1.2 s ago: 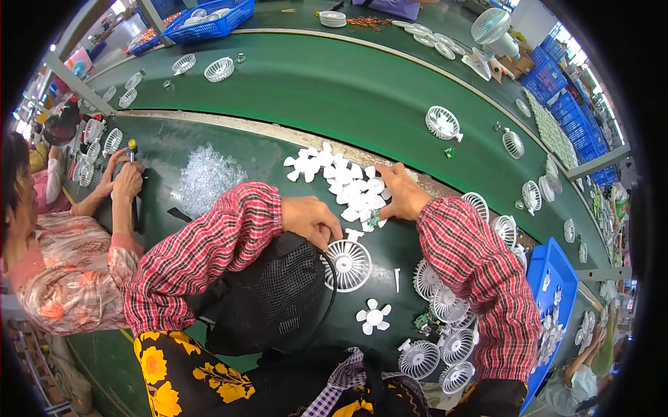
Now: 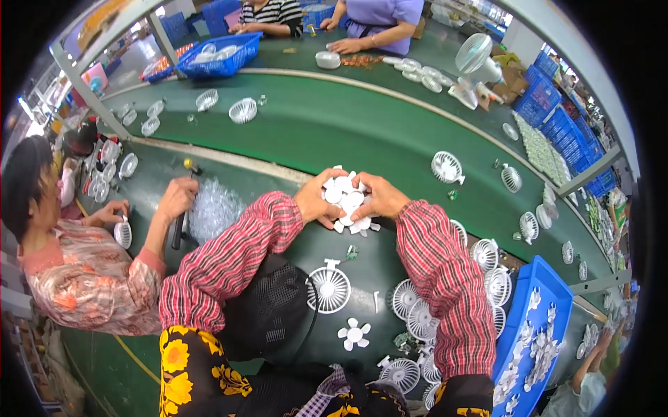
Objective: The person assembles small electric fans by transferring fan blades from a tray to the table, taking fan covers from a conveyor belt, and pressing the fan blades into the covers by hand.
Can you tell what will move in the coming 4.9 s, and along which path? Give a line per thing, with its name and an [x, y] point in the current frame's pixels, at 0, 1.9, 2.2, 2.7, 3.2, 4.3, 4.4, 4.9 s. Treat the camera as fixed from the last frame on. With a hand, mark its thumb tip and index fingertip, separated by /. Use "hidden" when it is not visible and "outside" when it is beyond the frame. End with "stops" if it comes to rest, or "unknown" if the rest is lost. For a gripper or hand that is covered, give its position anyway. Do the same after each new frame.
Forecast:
large bunch of white fan blades: hidden [507, 364] [507, 364] [511, 353] [514, 351] [512, 360] [505, 353] [541, 348]
left hand: [342, 215]/[345, 176] [504, 290]/[519, 279] [501, 330]/[529, 297] [489, 352]/[519, 331] [510, 351]/[524, 335] [520, 360]/[522, 343] [519, 357]/[523, 340] [546, 353]/[557, 327]
right hand: [354, 219]/[353, 190] [520, 405]/[549, 379] outside/[490, 413] [476, 365]/[511, 365] [499, 366]/[518, 355] [508, 379]/[532, 359] [510, 376]/[532, 355] [540, 371]/[569, 338]

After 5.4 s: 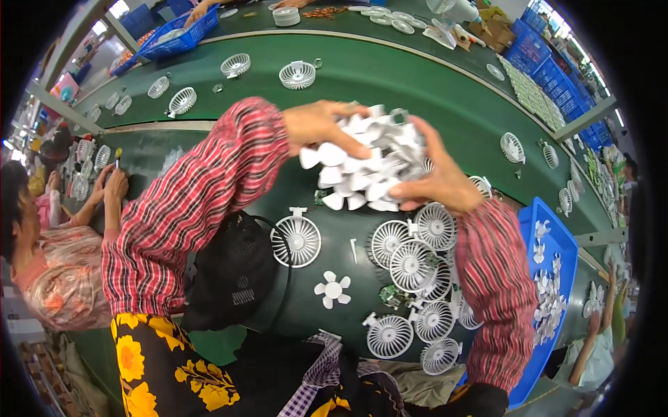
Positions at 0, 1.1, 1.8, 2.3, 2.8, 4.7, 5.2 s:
large bunch of white fan blades: [365, 158] [323, 216] stops
white round fan cover: [297, 74] [297, 74] [297, 74] [297, 74] [297, 74] [345, 135] [419, 150]
white fan blade: hidden [352, 162] [369, 136] [309, 171] [308, 157] [333, 125] [420, 143]
left hand: [371, 157]/[374, 125] [310, 98]/[305, 99] [335, 120]/[336, 122] unknown
right hand: [399, 194]/[414, 126] [355, 171]/[348, 151] [384, 147]/[386, 145] [392, 133]/[390, 130] [335, 163]/[322, 152] [339, 155]/[337, 130] [414, 170]/[414, 140]

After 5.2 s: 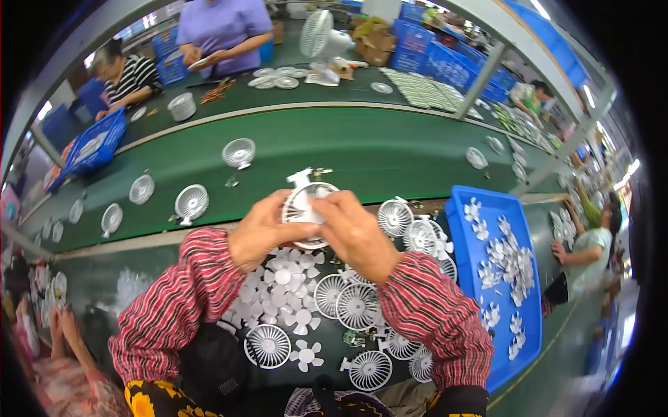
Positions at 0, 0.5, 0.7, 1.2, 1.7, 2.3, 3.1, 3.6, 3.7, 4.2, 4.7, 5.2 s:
white round fan cover: [312, 215] [316, 212] [333, 212] [333, 196] [358, 199] [356, 204] [387, 200] [363, 190] [375, 191] [394, 160] [364, 167] [364, 167]
white round fan cover: [239, 152] [239, 152] [239, 152] [239, 152] [239, 152] [239, 152] [239, 152] [239, 152] [239, 152] [331, 141] [200, 170] [191, 199]
white fan blade: [310, 210] [319, 208] [337, 212] [336, 194] [360, 197] [365, 199] [389, 198] [363, 186] [375, 189] [394, 160] [364, 167] [364, 167]
white fan blade: hidden hidden hidden hidden hidden hidden hidden hidden hidden hidden [277, 258] [263, 245]
left hand: [311, 226]/[309, 201] [313, 215]/[307, 197] [315, 213]/[309, 193] [321, 192]/[320, 186] [344, 186]/[348, 197] [344, 206]/[336, 192] [365, 207]/[359, 188] [359, 198]/[351, 180] [366, 192]/[364, 191] [337, 149]/[311, 141] [201, 170]/[209, 169] [192, 197]/[198, 194]
right hand: [322, 228]/[311, 202] [329, 230]/[316, 201] [317, 227]/[330, 175] [408, 164]/[405, 141] [360, 216]/[354, 189] [352, 226]/[355, 194] [366, 214]/[369, 198] [359, 203]/[360, 189] [375, 201]/[373, 188] [403, 159]/[410, 148] [302, 243]/[289, 233] [280, 243]/[284, 237]

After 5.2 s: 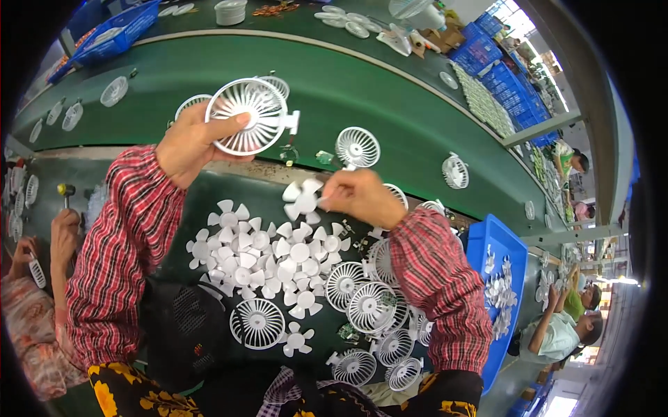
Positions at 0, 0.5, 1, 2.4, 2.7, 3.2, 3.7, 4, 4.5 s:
white round fan cover: [246, 116] [244, 119] [183, 100] [292, 143] [331, 175] [344, 179] [418, 184] [482, 151] [505, 195]
white round fan cover: [357, 147] [357, 147] [357, 147] [357, 147] [357, 147] [357, 147] [357, 147] [357, 147] [449, 178]
white round fan cover: [271, 89] [271, 89] [271, 89] [271, 89] [271, 89] [271, 89] [271, 89] [271, 89] [396, 114]
white fan blade: [304, 200] [305, 198] [295, 200] [351, 204] [328, 173] [340, 174] [420, 179] [481, 150] [505, 195]
left hand: [250, 114]/[255, 112] [255, 113]/[260, 115] [199, 93]/[211, 93] [272, 129]/[284, 127] [307, 157]/[311, 156] [320, 178]/[315, 151] [353, 172]/[351, 150] [429, 124]/[409, 98] [374, 107]/[365, 106]
right hand: [323, 205]/[329, 199] [326, 202]/[332, 200] [318, 203]/[308, 193] [354, 221]/[353, 189] [323, 192]/[325, 164] [323, 190]/[339, 142] [349, 183]/[373, 154] [452, 147]/[453, 145] [438, 181]/[441, 174]

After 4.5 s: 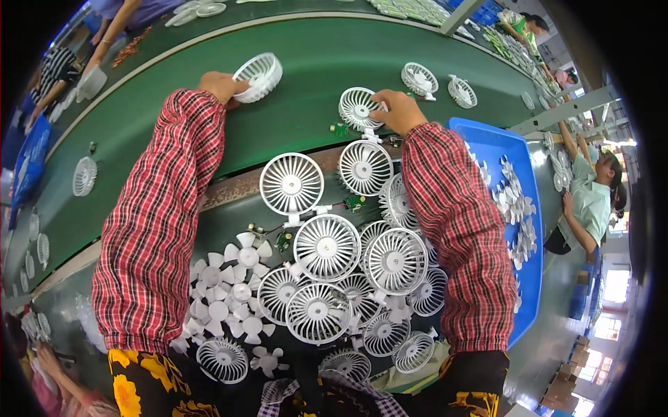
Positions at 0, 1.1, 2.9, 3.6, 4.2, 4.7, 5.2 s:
white round fan cover: [361, 108] [444, 198] stops
white round fan cover: [257, 77] [406, 216] [406, 216] hidden hidden hidden hidden
white round fan cover: hidden [252, 133] [99, 289] [37, 325] [205, 110] [205, 134] [205, 134]
white round fan cover: [85, 176] [85, 176] [85, 176] [85, 176] [183, 103] [124, 128] [103, 199]
white fan blade: hidden [172, 317] [42, 372] hidden [199, 111] [205, 134] [205, 134]
white fan blade: hidden hidden hidden [166, 298] [166, 298] [168, 291] [180, 267]
left hand: [249, 80]/[244, 84] [260, 150]/[253, 110] [142, 252]/[136, 224] [118, 217]/[102, 192] [183, 109]/[157, 103] [118, 138]/[122, 131] [94, 208]/[102, 194]
right hand: [369, 113]/[370, 103] [250, 272]/[220, 261] [154, 262]/[128, 246] [124, 225]/[121, 192] [255, 101]/[261, 78] [199, 277]/[192, 262] [223, 244]/[196, 242]

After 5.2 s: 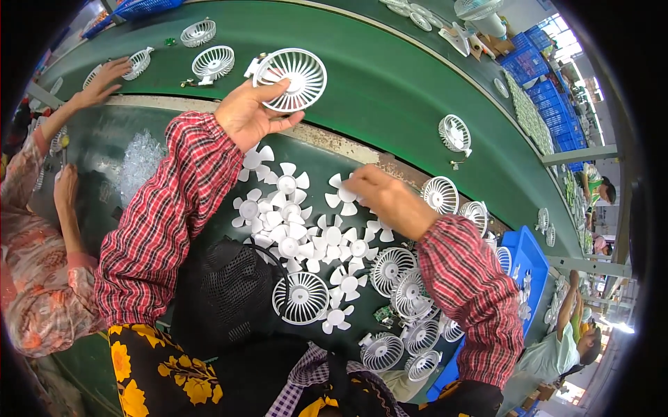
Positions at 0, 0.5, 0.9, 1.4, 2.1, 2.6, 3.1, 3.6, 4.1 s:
white round fan cover: [289, 80] [321, 125] [347, 152] [354, 142] [392, 114] [406, 104] stops
white fan blade: [345, 194] [380, 147] [345, 148] [355, 141] [393, 109] [406, 104] stops
white fan blade: [287, 183] [287, 183] [287, 183] [287, 183] [287, 183] [287, 183] [297, 177] [252, 146] [252, 146]
white fan blade: hidden hidden hidden hidden hidden hidden hidden [290, 209] [347, 171]
left hand: [288, 80]/[292, 76] [315, 144]/[322, 113] [349, 169]/[350, 125] [359, 146]/[355, 115] [390, 112]/[391, 91] [290, 85]/[276, 77] [255, 165]/[251, 141] [228, 129]/[231, 123] [293, 93]/[286, 93]
right hand: [368, 201]/[351, 183] [382, 168]/[379, 140] [354, 169]/[351, 141] [366, 154]/[388, 112] [385, 118]/[390, 101] [388, 131]/[387, 106] [315, 183]/[325, 179] [300, 177]/[297, 165] [362, 176]/[368, 176]

